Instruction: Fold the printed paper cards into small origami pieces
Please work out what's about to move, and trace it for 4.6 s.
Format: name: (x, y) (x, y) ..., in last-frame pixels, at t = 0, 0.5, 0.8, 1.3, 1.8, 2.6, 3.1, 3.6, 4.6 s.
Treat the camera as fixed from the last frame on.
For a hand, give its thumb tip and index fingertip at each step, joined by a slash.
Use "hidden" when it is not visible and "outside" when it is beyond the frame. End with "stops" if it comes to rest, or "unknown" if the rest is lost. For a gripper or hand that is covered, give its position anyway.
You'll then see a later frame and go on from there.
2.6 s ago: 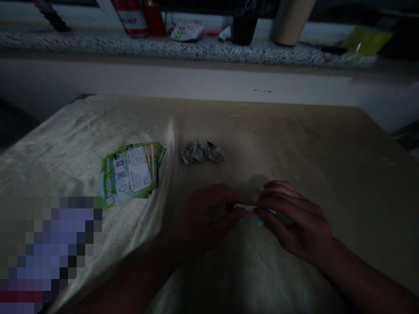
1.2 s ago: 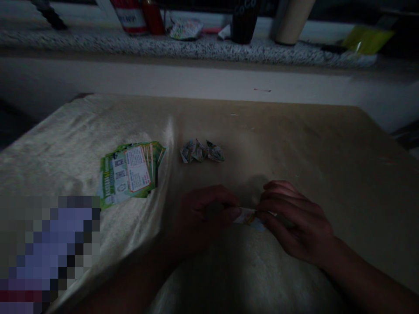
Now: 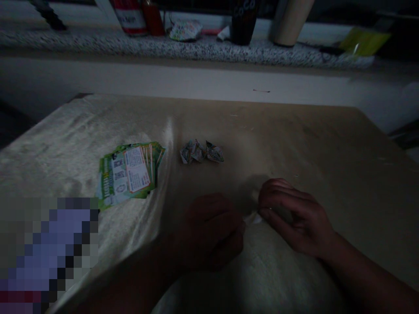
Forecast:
small folded printed paper card: (251, 218) (247, 209) (251, 206) (255, 205) (257, 211) (247, 193) (249, 195) (248, 201) (241, 197)
left hand: (240, 224)/(237, 241) (229, 209)/(226, 222) (233, 204)/(233, 217) (244, 209)/(241, 216) (247, 211)/(244, 222) (229, 190)/(227, 194) (238, 203)/(240, 183) (245, 206)/(244, 191) (230, 195)/(230, 203)
right hand: (263, 211)/(262, 216) (272, 196)/(268, 193) (259, 212)/(255, 205) (252, 209)/(254, 192) (249, 215)/(253, 190) (258, 201)/(264, 174) (260, 198)/(263, 176) (259, 193)/(259, 179) (253, 211)/(251, 194)

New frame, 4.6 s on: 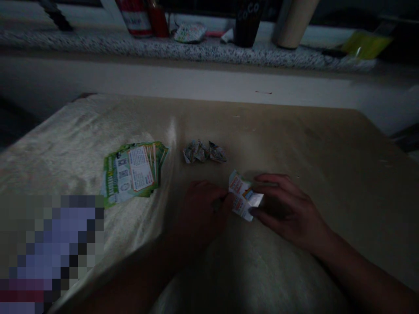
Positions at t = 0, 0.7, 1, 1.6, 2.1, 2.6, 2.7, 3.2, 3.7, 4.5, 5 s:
small folded printed paper card: (244, 197) (240, 204) (239, 203) (242, 201) (243, 200) (243, 199) (243, 198) (248, 191) stops
left hand: (232, 195)/(232, 203) (233, 208)/(228, 211) (232, 210)/(228, 214) (232, 210)/(230, 212) (235, 206)/(230, 213) (233, 206)/(230, 212) (233, 206)/(229, 212) (247, 227)/(253, 211) (249, 233)/(254, 214) (240, 229)/(248, 214) (241, 229)/(248, 213)
right hand: (255, 211)/(253, 194) (246, 225)/(240, 223) (247, 218)/(240, 217) (245, 204)/(245, 211) (246, 202)/(247, 205) (247, 199)/(247, 204) (247, 199)/(247, 204) (250, 195)/(252, 200) (253, 194)/(253, 195) stops

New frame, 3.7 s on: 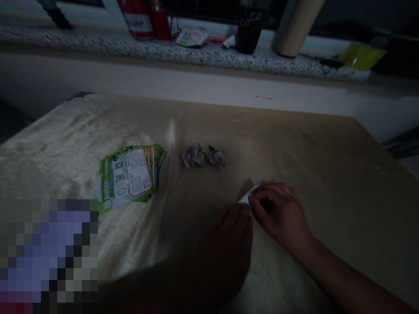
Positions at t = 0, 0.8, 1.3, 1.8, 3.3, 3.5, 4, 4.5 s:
left hand: (248, 241)/(253, 220) (240, 236)/(247, 221) (240, 236)/(247, 219) (242, 236)/(251, 218) (245, 240)/(248, 222) (246, 241)/(247, 224) (245, 238)/(242, 232) (246, 241)/(242, 233)

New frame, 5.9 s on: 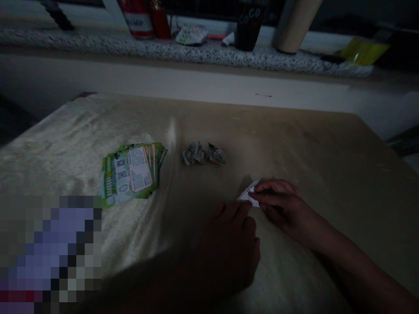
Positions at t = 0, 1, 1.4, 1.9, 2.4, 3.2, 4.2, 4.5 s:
small folded printed paper card: (250, 195) (255, 197) (261, 203) (266, 204) (266, 213) (264, 207) (258, 213) (258, 209)
left hand: (259, 238)/(253, 229) (236, 199)/(237, 202) (240, 198)/(239, 205) (249, 205)/(246, 211) (251, 210)/(245, 218) (244, 206)/(239, 213) (244, 200)/(241, 205) (246, 208)/(242, 210)
right hand: (265, 204)/(248, 197) (260, 197)/(263, 188) (260, 206)/(258, 204) (261, 209)/(254, 201) (262, 224)/(256, 218) (259, 215)/(251, 205) (257, 221)/(252, 217) (255, 216)/(252, 215)

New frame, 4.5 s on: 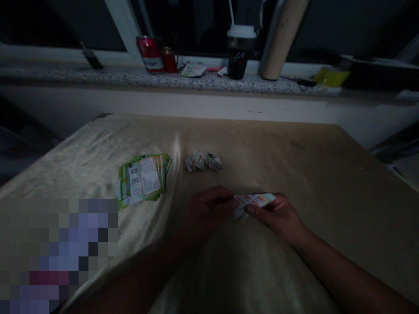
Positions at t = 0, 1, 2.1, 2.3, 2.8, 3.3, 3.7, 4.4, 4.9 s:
small folded printed paper card: (249, 205) (243, 218) (254, 227) (257, 227) (247, 224) (240, 220) stops
left hand: (239, 204)/(236, 207) (243, 198)/(237, 205) (247, 216)/(245, 222) (247, 220)/(244, 226) (237, 235)/(238, 220) (232, 236)/(235, 219) (232, 228)/(231, 224) (232, 220)/(230, 219) (231, 218)/(227, 221)
right hand: (246, 211)/(245, 211) (247, 214)/(251, 223) (249, 209)/(251, 219) (254, 205)/(255, 214) (242, 204)/(243, 211) (248, 235)/(244, 221) (251, 229)/(245, 225) (245, 219)/(244, 221) (244, 217)/(244, 220)

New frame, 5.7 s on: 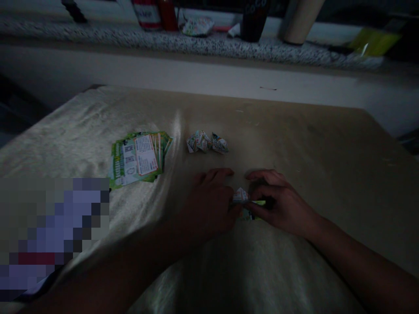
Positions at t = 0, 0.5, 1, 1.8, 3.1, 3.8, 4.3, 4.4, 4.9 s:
left hand: (241, 206)/(231, 205) (238, 207)/(228, 209) (222, 208)/(215, 208) (232, 208)/(228, 201) (232, 198)/(232, 192) (237, 206)/(242, 199) (238, 207)/(241, 199) (237, 206)/(241, 197) (233, 204)/(242, 192)
right hand: (248, 204)/(251, 204) (247, 205)/(252, 203) (263, 204)/(266, 198) (241, 207)/(239, 189) (242, 190)/(238, 190) (243, 182)/(240, 184) (253, 193)/(251, 193) (252, 192)/(251, 192) (243, 181)/(245, 180)

